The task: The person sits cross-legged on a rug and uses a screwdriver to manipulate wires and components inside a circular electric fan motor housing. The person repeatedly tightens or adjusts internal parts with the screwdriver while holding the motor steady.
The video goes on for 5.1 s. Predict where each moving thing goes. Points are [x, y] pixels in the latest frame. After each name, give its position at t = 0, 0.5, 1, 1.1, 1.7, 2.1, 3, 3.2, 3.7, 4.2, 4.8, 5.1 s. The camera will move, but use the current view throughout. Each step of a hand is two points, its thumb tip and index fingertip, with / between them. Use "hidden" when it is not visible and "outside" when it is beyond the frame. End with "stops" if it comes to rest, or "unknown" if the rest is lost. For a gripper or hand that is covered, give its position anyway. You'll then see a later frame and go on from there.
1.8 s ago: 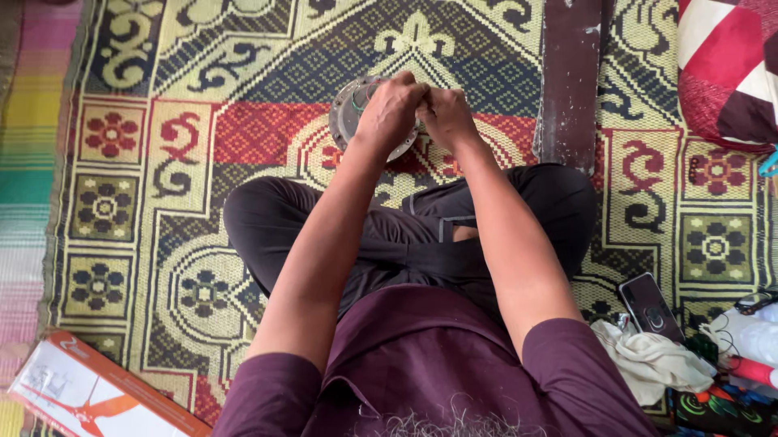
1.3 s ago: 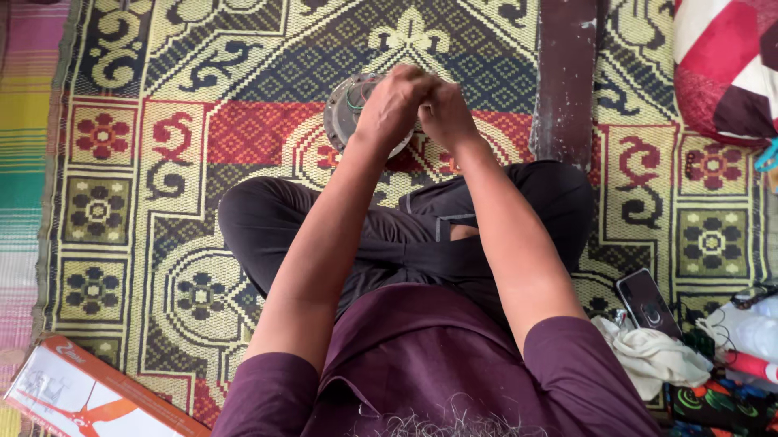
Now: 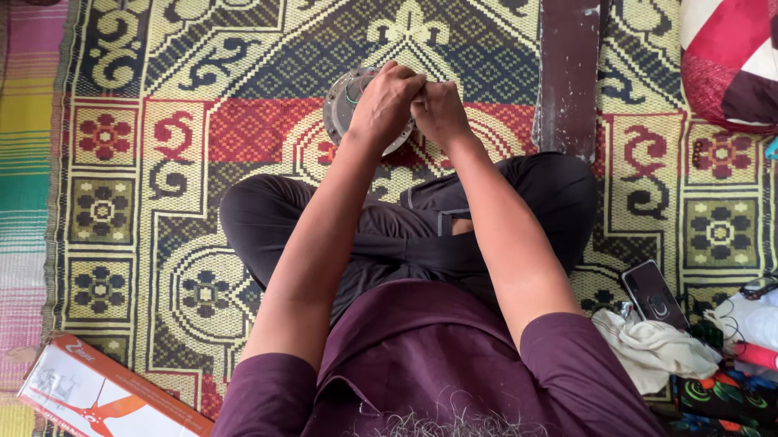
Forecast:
blue-handled screwdriver: hidden [426, 86] [423, 92] [412, 85] [390, 109] [366, 124] [370, 121] [370, 121] [373, 125] [379, 129] stops
left hand: [411, 95]/[421, 83] [419, 96]/[426, 91] [409, 91]/[420, 83] [408, 90]/[406, 81] [352, 115]/[361, 111] [337, 141]/[351, 138] [339, 144]/[351, 140] [339, 143]/[352, 140] [343, 146]/[355, 143] [348, 148]/[358, 141] stops
right hand: [413, 88]/[421, 103] [426, 91]/[426, 95] [419, 87]/[415, 93] [420, 98]/[419, 89] [418, 120]/[427, 118] [421, 118]/[423, 108] [416, 116]/[427, 116] [417, 119]/[425, 118] [425, 120]/[427, 119] [421, 121]/[424, 125] stops

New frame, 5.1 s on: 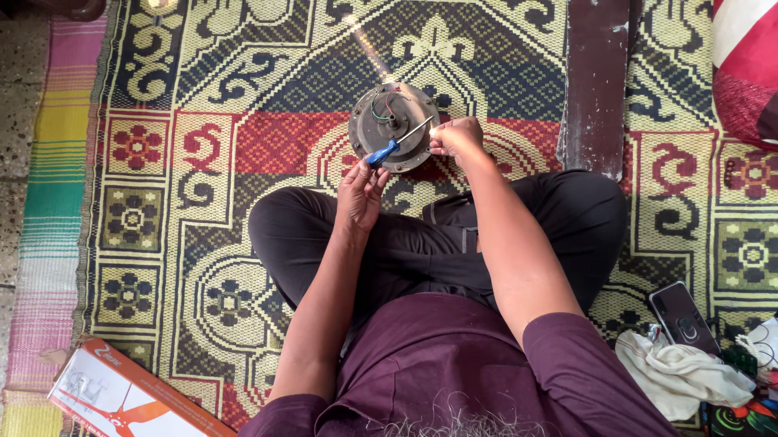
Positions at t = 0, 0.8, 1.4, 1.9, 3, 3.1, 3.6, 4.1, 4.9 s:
blue-handled screwdriver: [395, 143] [395, 145] [396, 146] [395, 146] [398, 146] [396, 147] [396, 144] [398, 135] [390, 105]
left hand: [364, 163]/[373, 156] [363, 164]/[374, 157] [363, 165]/[373, 157] [363, 165]/[373, 158] [365, 166]/[375, 159] [365, 166]/[375, 158] [366, 165]/[375, 157] [370, 159]/[378, 151] [372, 140]/[376, 132]

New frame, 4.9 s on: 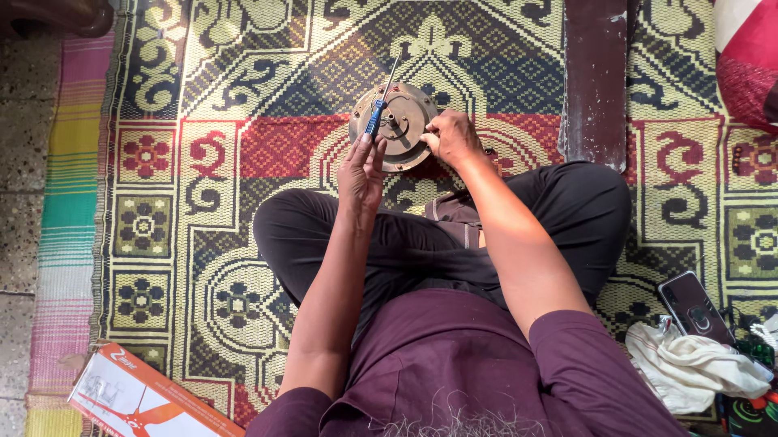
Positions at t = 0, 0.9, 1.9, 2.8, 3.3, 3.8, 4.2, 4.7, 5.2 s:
blue-handled screwdriver: [381, 104] [390, 119] [398, 123] [410, 154] [487, 113] [504, 109] [510, 111] [501, 126] [447, 91]
left hand: [364, 140]/[368, 132] [370, 153]/[375, 145] [375, 154]/[380, 146] [390, 158]/[395, 153] [397, 150]/[402, 151] [390, 151]/[390, 156] [370, 153]/[369, 158] [352, 141]/[334, 157] [378, 145]/[351, 149]
right hand: [426, 138]/[431, 130] [438, 122]/[434, 115] [466, 154]/[465, 153] [433, 151]/[418, 139] [489, 107]/[524, 84] [509, 102]/[547, 84] [513, 108]/[553, 91] [498, 121]/[533, 102] [435, 93]/[457, 81]

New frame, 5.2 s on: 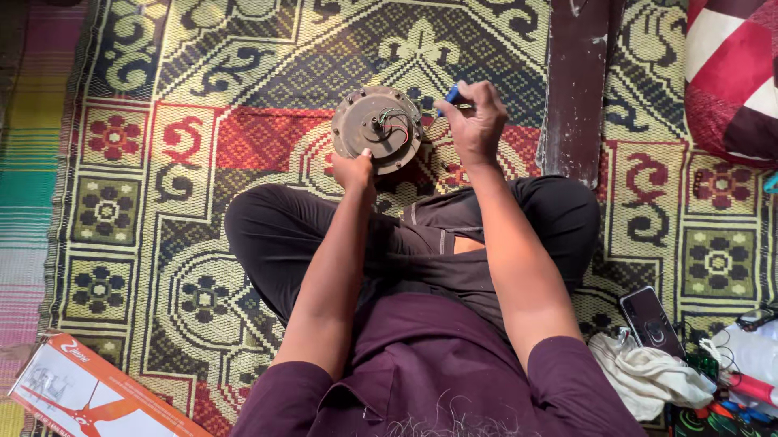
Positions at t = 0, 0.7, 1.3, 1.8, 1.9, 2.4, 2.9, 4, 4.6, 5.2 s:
blue-handled screwdriver: [449, 100] [430, 105] [424, 111] [426, 105] [427, 104] hidden hidden hidden hidden hidden
left hand: [370, 149]/[341, 150] [367, 148]/[349, 145] [367, 147]/[350, 145] [364, 146]/[324, 141] [354, 132]/[319, 124] [427, 91]/[433, 83] [422, 101]/[430, 92] [429, 114]/[427, 108] [418, 113]/[440, 105] [419, 104]/[435, 90]
right hand: [436, 101]/[460, 92] [414, 110]/[438, 99] [410, 115]/[428, 105] [413, 111]/[431, 102] [414, 105]/[431, 101] [413, 109]/[428, 107] [418, 105]/[433, 105] [425, 121]/[424, 115] [421, 119]/[424, 104] [419, 112]/[423, 109]

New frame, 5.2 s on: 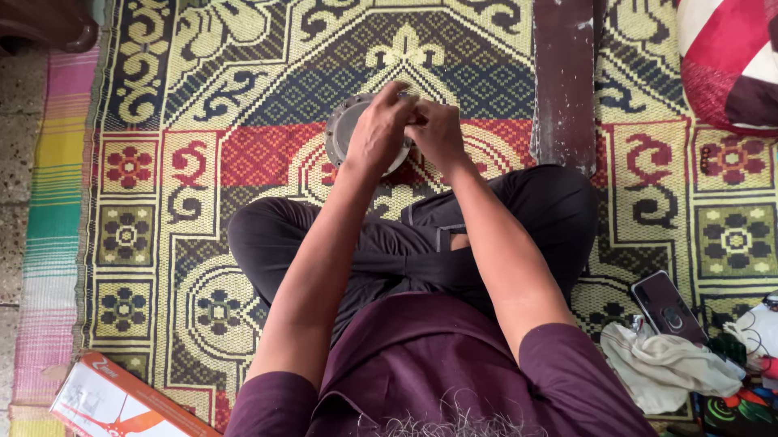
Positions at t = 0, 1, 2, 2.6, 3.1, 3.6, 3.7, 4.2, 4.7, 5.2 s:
left hand: [401, 113]/[414, 98] [399, 120]/[414, 101] [401, 122]/[413, 100] [397, 127]/[412, 99] [392, 126]/[410, 102] [395, 125]/[403, 108] [401, 120]/[401, 114] [402, 121]/[415, 107] [409, 120]/[414, 106] [407, 122]/[394, 110]

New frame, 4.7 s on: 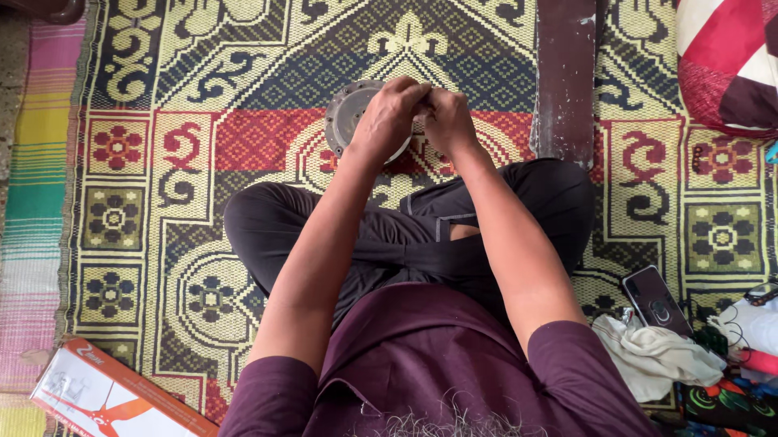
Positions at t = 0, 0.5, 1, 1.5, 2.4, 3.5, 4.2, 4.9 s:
blue-handled screwdriver: hidden [412, 96] [410, 96] [392, 109] [356, 137] [353, 137] [347, 125] [351, 123]
left hand: [419, 105]/[426, 90] [417, 106]/[405, 93] [399, 106]/[408, 91] [355, 101]/[357, 96] [336, 153]/[343, 140] stops
right hand: [424, 103]/[420, 102] [415, 105]/[411, 99] [410, 108]/[410, 103] [414, 137]/[424, 126] [411, 128]/[417, 127] [415, 127]/[423, 123] [433, 134]/[426, 136] [416, 135]/[427, 135]

